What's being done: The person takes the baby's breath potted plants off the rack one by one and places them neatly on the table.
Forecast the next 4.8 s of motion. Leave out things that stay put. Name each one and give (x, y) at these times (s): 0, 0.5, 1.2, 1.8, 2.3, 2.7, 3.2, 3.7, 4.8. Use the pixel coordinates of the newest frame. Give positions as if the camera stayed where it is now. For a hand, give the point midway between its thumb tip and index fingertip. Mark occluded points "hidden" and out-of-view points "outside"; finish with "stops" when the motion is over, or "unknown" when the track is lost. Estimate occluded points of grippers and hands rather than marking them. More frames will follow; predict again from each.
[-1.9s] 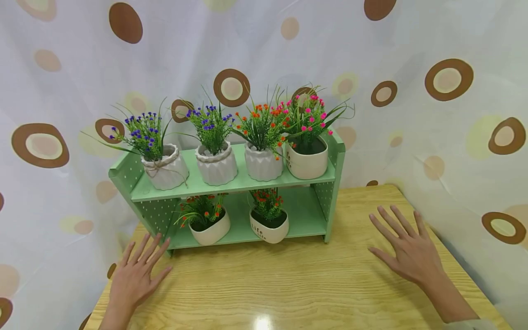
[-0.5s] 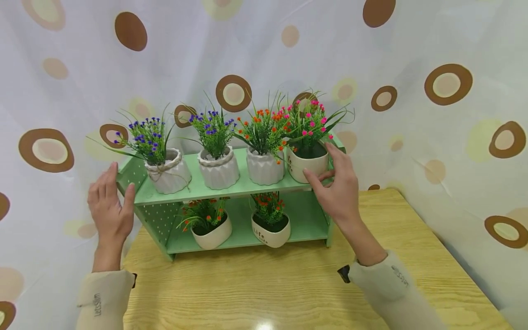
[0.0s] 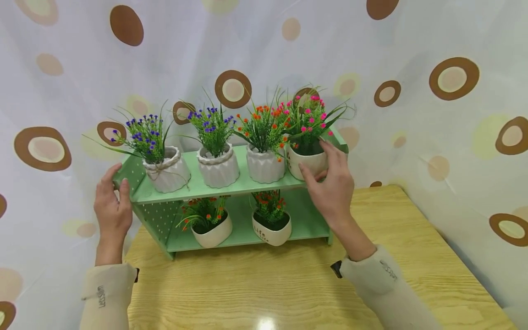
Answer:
pink flowers in cream oval pot: (307, 145) (306, 145) (309, 147) (315, 151) (319, 152) (322, 157) (327, 170) (328, 191) (318, 234)
right hand: (314, 153) (311, 160) (312, 165) (321, 172) (328, 172) (333, 178) (343, 196) (347, 216) (335, 241)

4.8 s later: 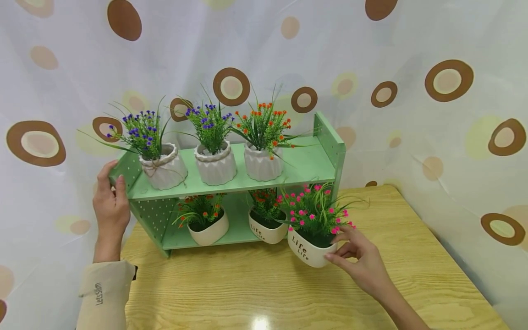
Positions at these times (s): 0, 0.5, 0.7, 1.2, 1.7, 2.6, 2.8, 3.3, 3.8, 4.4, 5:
pink flowers in cream oval pot: (314, 232) (314, 235) (319, 235) (348, 229) (367, 220) (355, 197) (351, 198) (348, 203) (347, 206) (348, 206) (351, 203)
right hand: (331, 239) (332, 248) (338, 248) (368, 243) (385, 235) (368, 212) (363, 211) (359, 214) (357, 218) (357, 217) (362, 216)

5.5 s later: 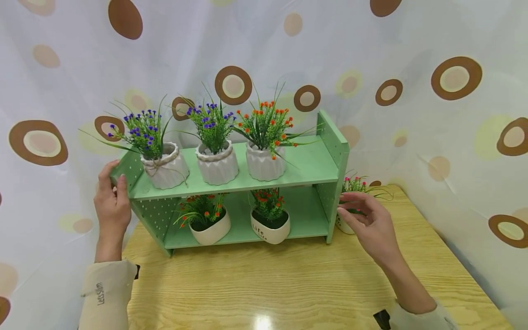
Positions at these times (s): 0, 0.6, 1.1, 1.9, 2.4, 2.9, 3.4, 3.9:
orange flowers in white ribbed pot: (266, 144) (266, 144) (265, 145) (273, 147) (290, 159) (307, 180) (318, 208) (316, 232)
right hand: (344, 201) (289, 152) (274, 148) (281, 161) (298, 179) (309, 195) (317, 221) (319, 239)

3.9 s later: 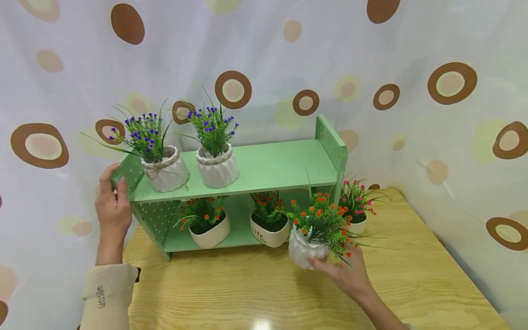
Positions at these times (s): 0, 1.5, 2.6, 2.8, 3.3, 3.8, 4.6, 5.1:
orange flowers in white ribbed pot: (315, 235) (401, 213) (392, 204) (391, 205) stops
right hand: (318, 241) (400, 214) (390, 211) (387, 219) (386, 220) (387, 220) (391, 218) (387, 221)

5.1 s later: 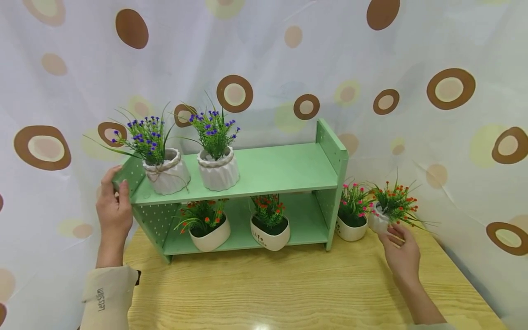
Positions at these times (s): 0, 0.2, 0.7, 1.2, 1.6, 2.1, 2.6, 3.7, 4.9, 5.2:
purple flowers in white ribbed pot: (217, 154) (217, 154) (217, 154) (217, 154) (217, 154) (218, 155) (234, 153) (275, 164) (329, 226) (341, 232)
right hand: (388, 225) (370, 214) (306, 185) (243, 160) (229, 160) (229, 162) (243, 160) (279, 175) (329, 234) (339, 240)

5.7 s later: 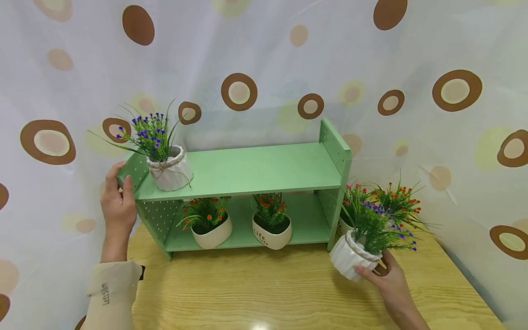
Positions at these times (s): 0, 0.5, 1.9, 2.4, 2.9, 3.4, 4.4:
purple flowers in white ribbed pot: (364, 244) (375, 244) (371, 246) (369, 253) (368, 251) stops
right hand: (364, 249) (374, 248) (373, 249) (376, 254) stops

